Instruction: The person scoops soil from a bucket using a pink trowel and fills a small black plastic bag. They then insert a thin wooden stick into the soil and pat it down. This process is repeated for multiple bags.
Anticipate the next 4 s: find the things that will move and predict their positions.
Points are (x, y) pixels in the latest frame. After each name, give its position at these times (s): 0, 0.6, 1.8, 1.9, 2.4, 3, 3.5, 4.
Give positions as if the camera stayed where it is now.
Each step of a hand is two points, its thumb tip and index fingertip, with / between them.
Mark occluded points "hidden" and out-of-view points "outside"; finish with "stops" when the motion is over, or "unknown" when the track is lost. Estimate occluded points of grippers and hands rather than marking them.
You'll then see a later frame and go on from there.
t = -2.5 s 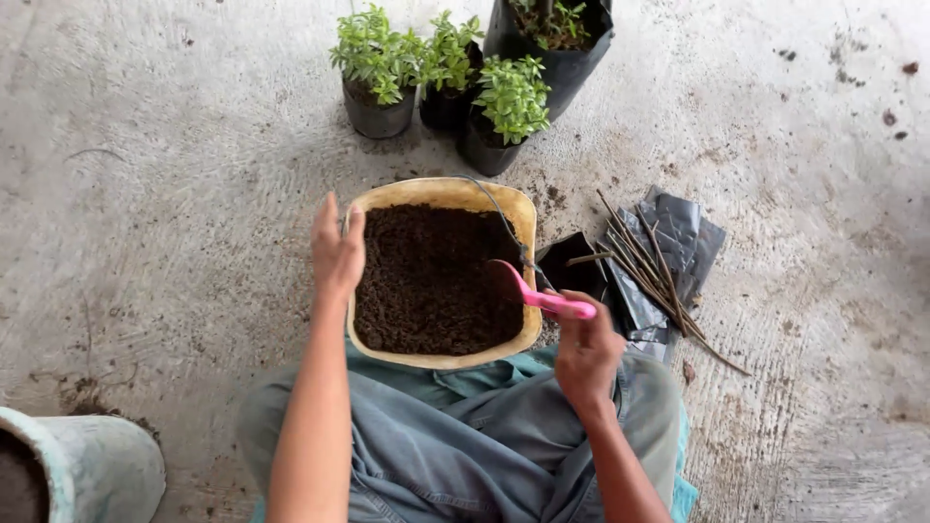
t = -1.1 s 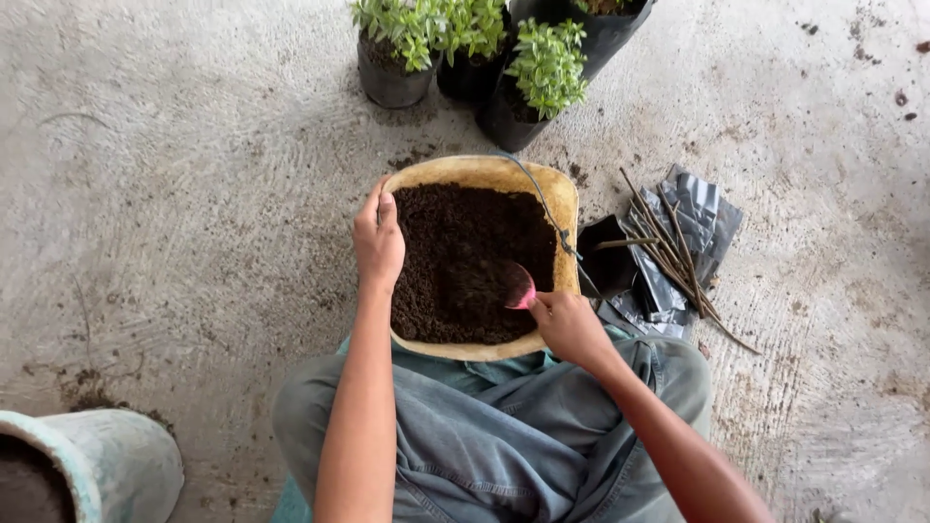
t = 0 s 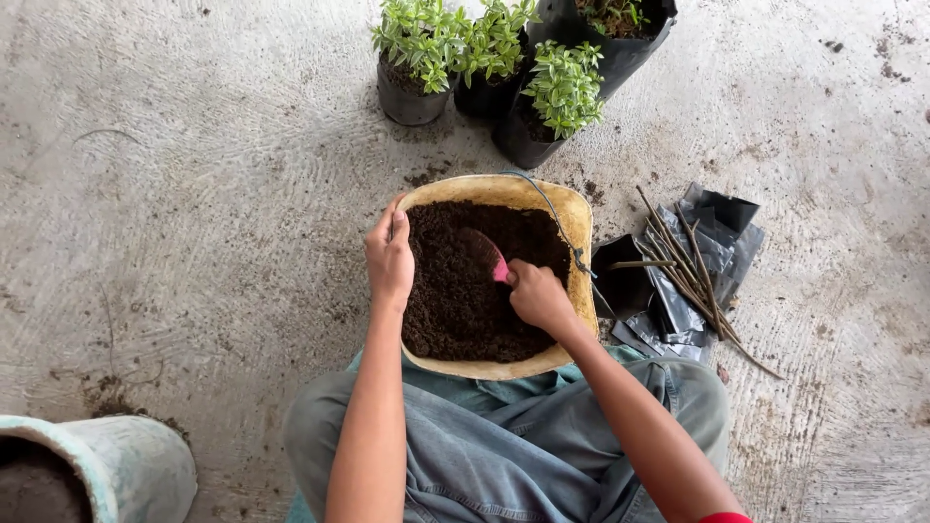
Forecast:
pink trowel: (498, 269) (488, 301) (531, 297) (547, 295) (731, 266) (682, 306) (651, 301) (645, 286)
left hand: (399, 211)/(406, 196) (397, 209)/(405, 193) (394, 207)/(384, 195) (396, 208)/(385, 196) (402, 211)/(389, 201) (619, 303)/(620, 262) (639, 300)/(683, 263) (630, 293)/(689, 266)
right hand: (510, 279)/(515, 286) (499, 297)/(497, 315) (550, 297)/(541, 319) (564, 296)/(555, 317) (757, 274)/(732, 301) (699, 310)/(685, 328) (657, 315)/(646, 309) (648, 321)/(652, 288)

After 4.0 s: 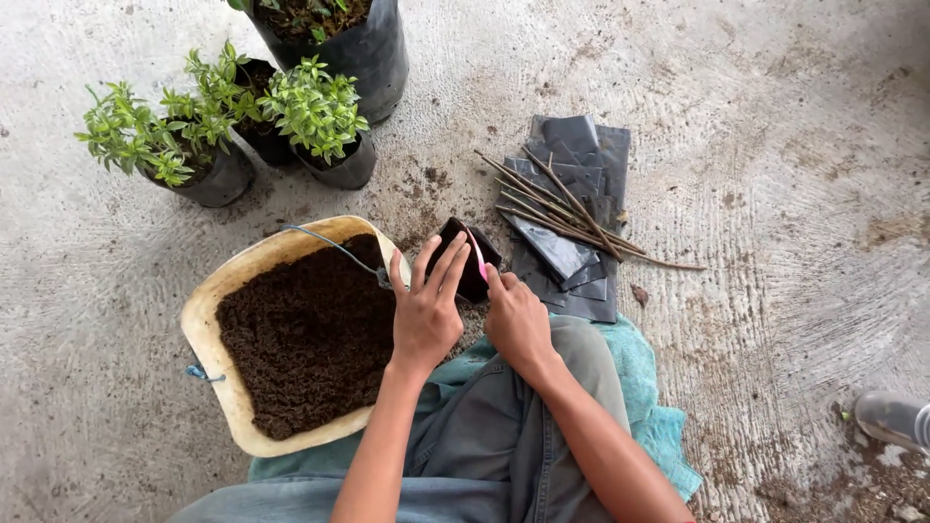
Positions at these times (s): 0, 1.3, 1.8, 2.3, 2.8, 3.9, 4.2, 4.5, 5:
pink trowel: (481, 264) (488, 276) (489, 272) (483, 277) (481, 284) (476, 280) (466, 277) (486, 273) (482, 269)
left hand: (433, 294)/(471, 244) (451, 285)/(459, 235) (428, 286)/(450, 234) (428, 289)/(448, 236) (464, 280)/(481, 255) (425, 292)/(460, 253) (422, 289)/(453, 241) (442, 282)/(455, 237) (441, 287)/(453, 233)
right hand: (497, 299)/(490, 263) (494, 284)/(498, 270) (496, 279)/(493, 268) (494, 280)/(489, 270) (487, 289)/(487, 279) (487, 281)/(478, 279) (480, 276)/(473, 271) (490, 275)/(484, 269) (490, 280)/(488, 270)

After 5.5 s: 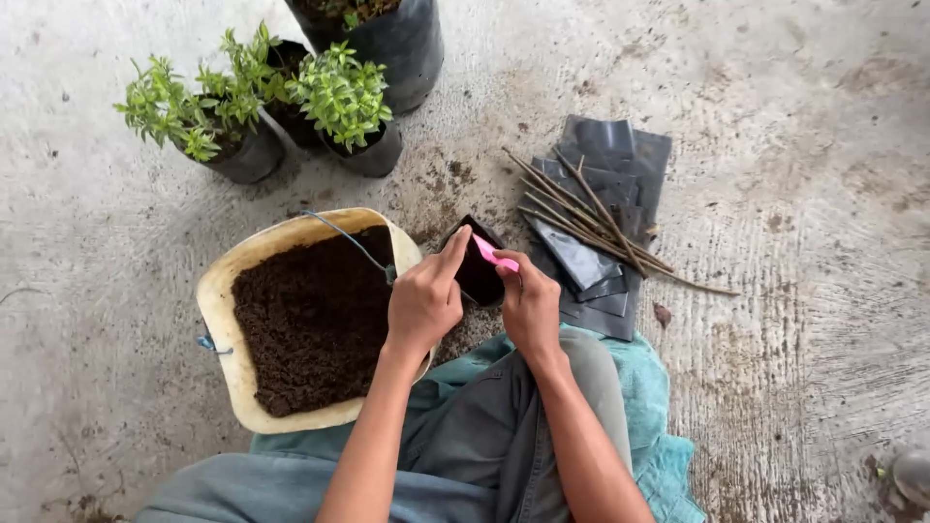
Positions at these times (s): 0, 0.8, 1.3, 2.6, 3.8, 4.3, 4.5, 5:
pink trowel: (491, 256) (475, 277) (485, 282) (472, 285) (480, 228) (491, 240) (497, 241) (500, 249)
right hand: (503, 265)/(494, 253) (497, 284)/(484, 282) (502, 284)/(492, 275) (479, 304)/(464, 289) (494, 224)/(485, 224) (505, 237)/(500, 228) (508, 239)/(504, 234) (516, 242)/(508, 234)

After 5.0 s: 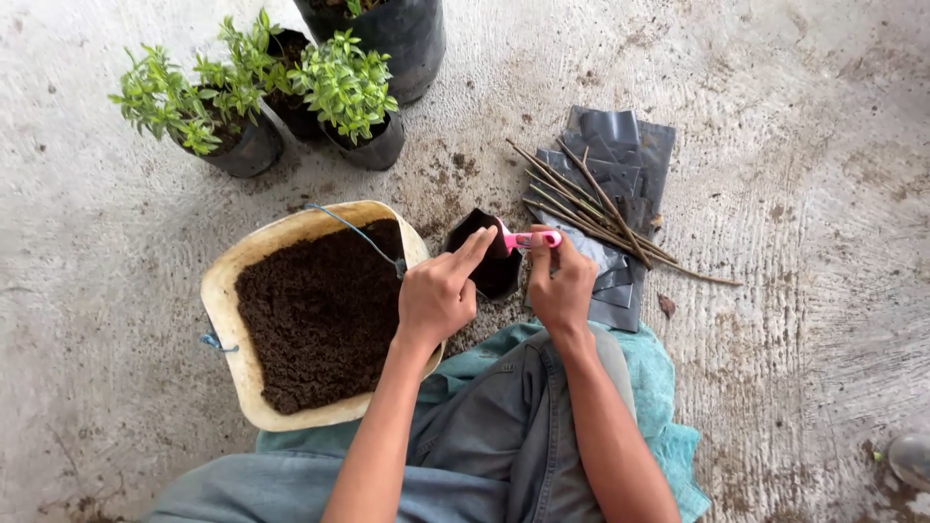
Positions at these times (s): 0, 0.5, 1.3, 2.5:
pink trowel: (517, 240) (519, 254) (497, 274) (528, 264)
right hand: (535, 232)/(526, 225) (542, 249)/(530, 242) (506, 292)/(492, 283) (542, 267)/(537, 255)

